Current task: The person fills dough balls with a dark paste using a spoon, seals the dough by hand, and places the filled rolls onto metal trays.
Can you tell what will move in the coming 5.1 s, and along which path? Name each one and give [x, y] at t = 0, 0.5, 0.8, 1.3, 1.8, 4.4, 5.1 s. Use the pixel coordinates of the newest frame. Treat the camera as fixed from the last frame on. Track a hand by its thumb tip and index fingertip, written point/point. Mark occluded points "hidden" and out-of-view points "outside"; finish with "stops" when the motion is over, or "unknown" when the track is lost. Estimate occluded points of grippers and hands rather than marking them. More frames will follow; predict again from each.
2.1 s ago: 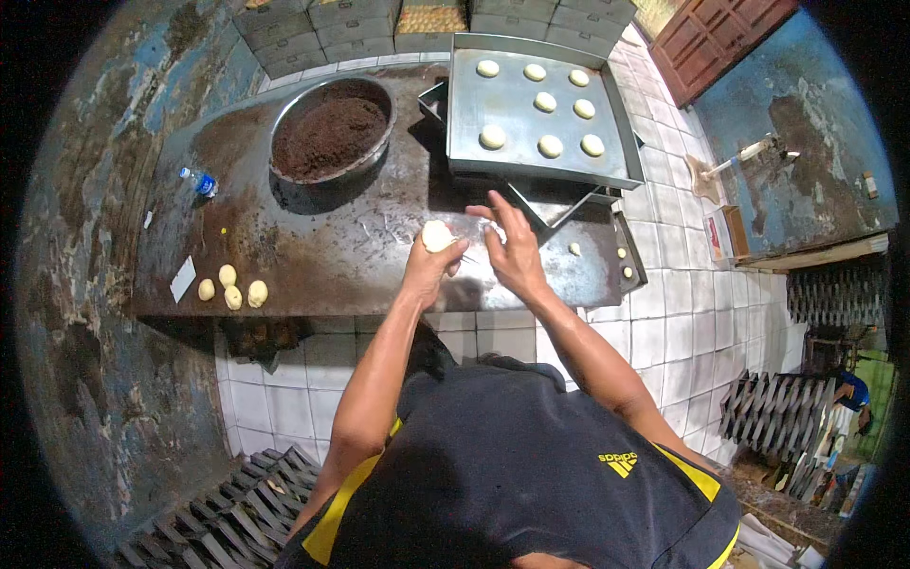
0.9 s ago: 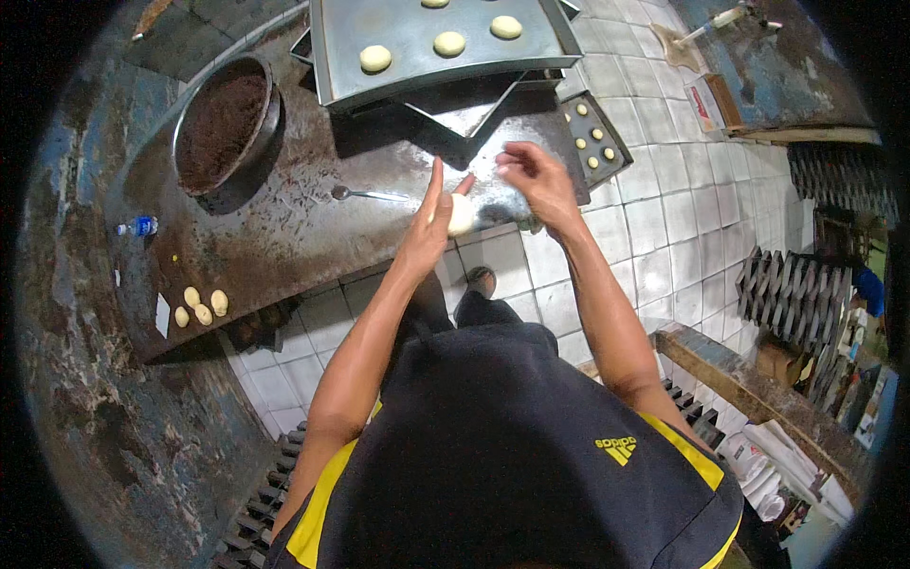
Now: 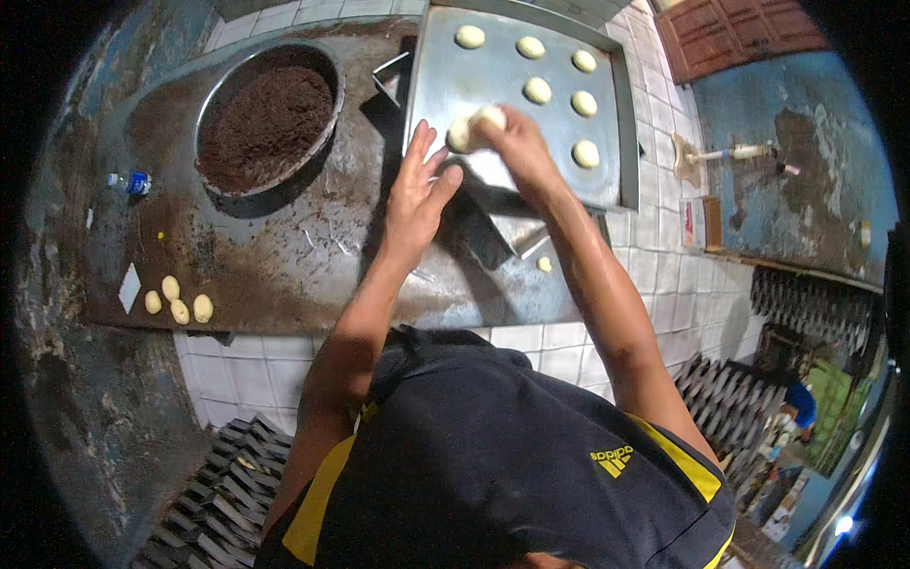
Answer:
pale dough ball: [488, 121] [476, 105] [470, 98] [462, 87] [462, 87] hidden hidden
pale dough ball: hidden hidden hidden hidden hidden [546, 154] [682, 128]
left hand: [451, 165]/[430, 129] [359, 174]/[353, 156] [407, 158]/[368, 131] [411, 160]/[391, 136] [406, 157]/[392, 142] [516, 205]/[500, 171] [560, 194]/[558, 171]
right hand: [477, 121]/[477, 114] [445, 93]/[447, 68] [434, 63]/[447, 37] [493, 35]/[506, 25] [640, 73]/[654, 74] [645, 161]/[637, 161] [683, 129]/[680, 116]

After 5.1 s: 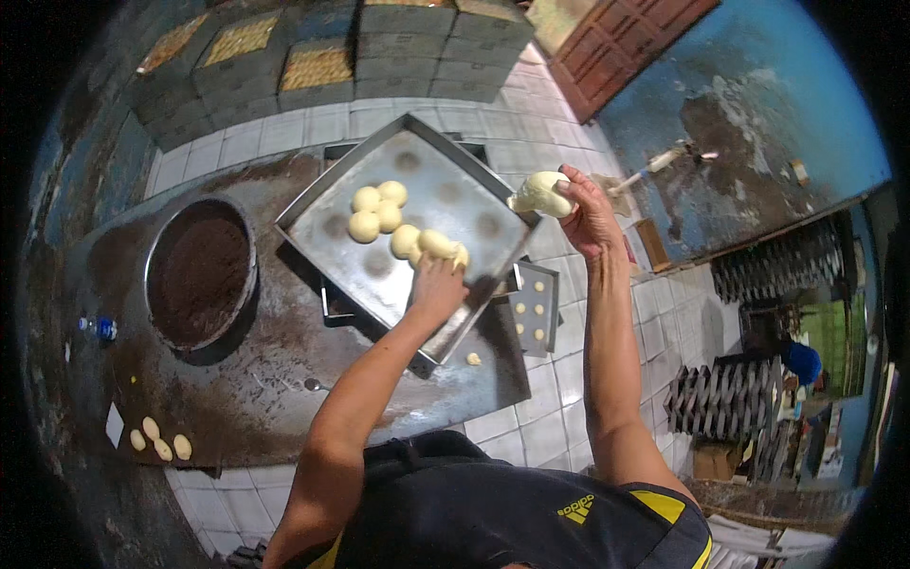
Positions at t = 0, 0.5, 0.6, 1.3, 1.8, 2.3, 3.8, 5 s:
metal spoon: [316, 384] [316, 384] [316, 384] [326, 384] [206, 309] [184, 319] [331, 375] [331, 375]
pale dough ball: [545, 193] [521, 381] [508, 388] [296, 429] [168, 391] [159, 370] [425, 462] [497, 225]
left hand: [469, 290]/[462, 268] [506, 346]/[507, 357] [488, 357]/[494, 370] [313, 429]/[285, 401] [178, 391]/[156, 371] [170, 365]/[156, 355] [439, 463]/[439, 434] [415, 276]/[411, 255]
right hand: [555, 190]/[552, 175] [512, 377]/[514, 361] [499, 388]/[496, 372] [346, 386]/[348, 380] [218, 315]/[222, 311] [193, 317]/[193, 323] [441, 468]/[433, 456] [477, 227]/[495, 225]

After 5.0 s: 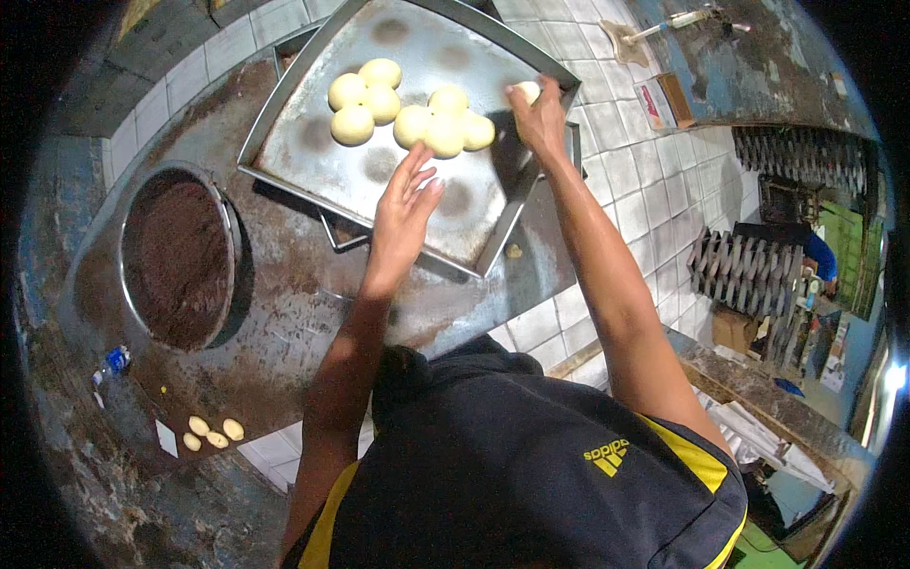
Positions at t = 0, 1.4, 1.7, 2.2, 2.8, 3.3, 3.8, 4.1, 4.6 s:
metal spoon: [358, 310] [358, 310] [358, 310] [323, 274] [204, 289] [250, 304] [299, 306] [328, 308] [328, 308]
pale dough ball: [476, 131] [550, 315] [480, 356] [297, 397] [184, 385] [205, 302] [352, 370] [456, 397] [511, 409]
left hand: [438, 181]/[425, 150] [546, 278]/[547, 288] [437, 344]/[427, 314] [321, 403]/[288, 377] [191, 376]/[171, 372] [205, 309]/[183, 299] [389, 364]/[365, 344] [485, 400]/[487, 380] [535, 413]/[538, 384]
right hand: [502, 98]/[521, 92] [555, 316]/[553, 297] [494, 347]/[491, 319] [339, 294]/[345, 286] [199, 297]/[204, 299] [261, 345]/[241, 336] [387, 387]/[368, 367] [488, 401]/[502, 375] [552, 420]/[565, 386]

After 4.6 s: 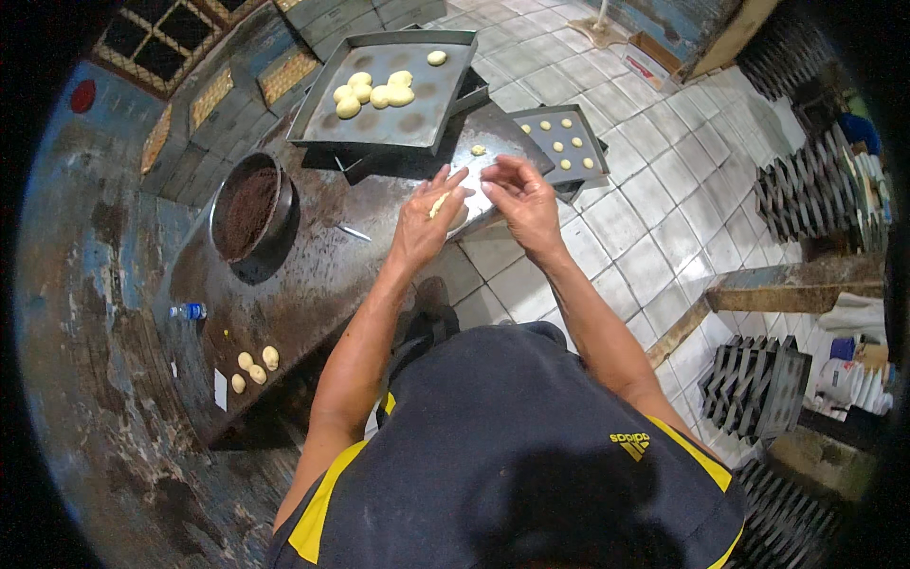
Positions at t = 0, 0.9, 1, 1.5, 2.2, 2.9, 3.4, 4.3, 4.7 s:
metal spoon: [350, 230] [350, 230] [350, 230] [350, 230] [350, 230] [350, 230] [268, 237] [302, 246] [348, 219]
pale dough ball: [448, 209] [392, 95] [405, 51] [395, 59] stops
pale dough ball: [401, 80] [401, 80] [401, 80] [401, 80] [449, 125] [371, 285] [249, 294] [261, 248] [331, 229]
left hand: [466, 200]/[466, 179] [362, 96]/[366, 95] [354, 115]/[345, 107] [344, 139]/[342, 125] [420, 117]/[442, 120] [371, 268]/[375, 262] [256, 287]/[244, 281] [265, 246]/[254, 243] [339, 219]/[335, 216]
right hand: [477, 193]/[483, 164] [381, 82]/[390, 94] [389, 61]/[404, 56] [389, 50]/[397, 51] [437, 123]/[440, 115] [355, 259]/[353, 253] [276, 239]/[278, 237] [305, 249]/[294, 244] [350, 243]/[316, 228]

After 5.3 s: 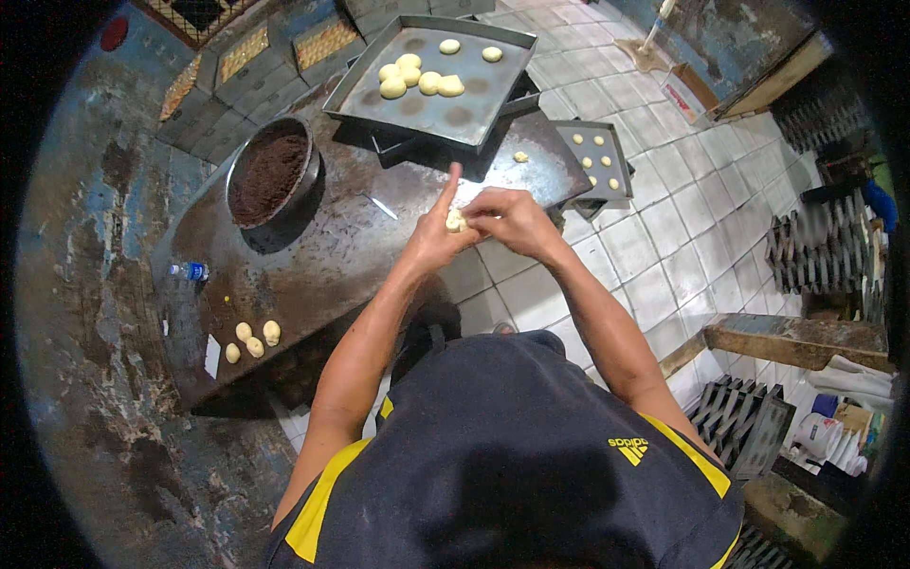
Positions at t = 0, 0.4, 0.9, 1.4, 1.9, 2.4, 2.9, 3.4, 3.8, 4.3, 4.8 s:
metal spoon: [381, 206] [381, 206] [381, 206] [381, 206] [381, 206] [381, 206] [372, 196] [284, 212] [265, 213] [347, 209] [369, 197]
pale dough ball: [455, 220] [454, 155] [467, 111] [477, 82] stops
pale dough ball: [451, 85] [451, 85] [451, 85] [449, 87] [476, 102] [453, 205] [325, 270] [226, 260] [238, 244] [295, 209] [401, 207]
left hand: [478, 216]/[461, 175] [432, 133]/[451, 131] [393, 118]/[393, 108] [429, 99]/[433, 83] [478, 100]/[489, 105] [432, 178]/[440, 178] [354, 271]/[334, 257] [245, 256]/[231, 250] [254, 236]/[240, 238] [312, 213]/[298, 201] [426, 205]/[425, 199]
right hand: [472, 221]/[467, 209] [445, 142]/[445, 151] [482, 88]/[496, 81] [465, 93]/[484, 104] [490, 113]/[490, 102] [464, 197]/[461, 182] [387, 201]/[390, 199] [286, 207]/[289, 204] [265, 201]/[266, 210] [341, 207]/[340, 195] [433, 215]/[434, 175]

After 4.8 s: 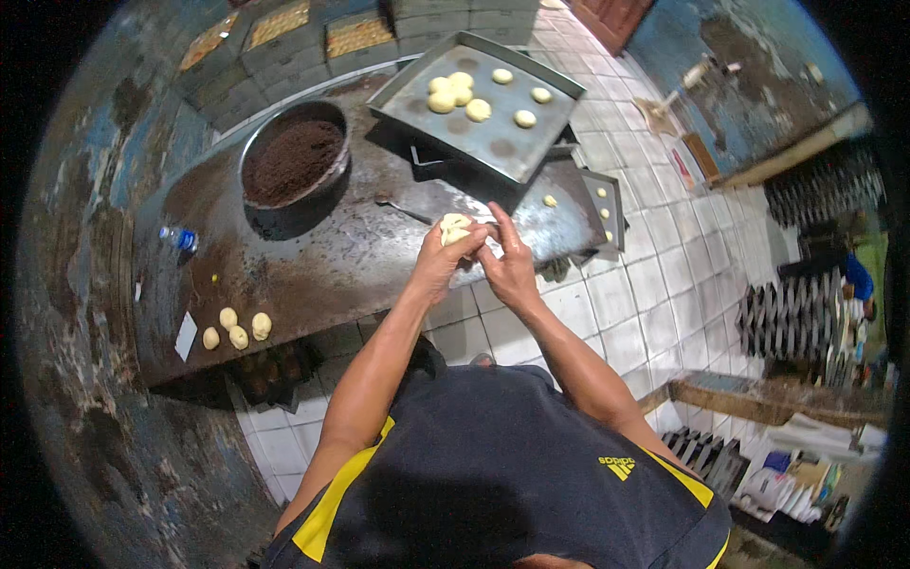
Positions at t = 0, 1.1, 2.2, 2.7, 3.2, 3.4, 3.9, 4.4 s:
metal spoon: [402, 211] [402, 211] [402, 211] [402, 211] [394, 204] [378, 222] [331, 206] [280, 189]
pale dough ball: [455, 229] [495, 153] [496, 142] stops
pale dough ball: [478, 110] [478, 110] [453, 173] [450, 237] [356, 261] [291, 250] [237, 236] [278, 194]
left hand: [477, 232]/[473, 225] [476, 157]/[462, 142] [440, 164]/[450, 166] [422, 214]/[437, 220] [367, 268]/[361, 248] [304, 254]/[294, 233] [252, 232]/[243, 223] [287, 189]/[264, 186]
right hand: [482, 243]/[491, 205] [495, 147]/[497, 150] [448, 171]/[451, 159] [463, 226]/[460, 218] [412, 213]/[415, 207] [394, 230]/[397, 228] [309, 207]/[316, 206] [297, 204]/[287, 193]

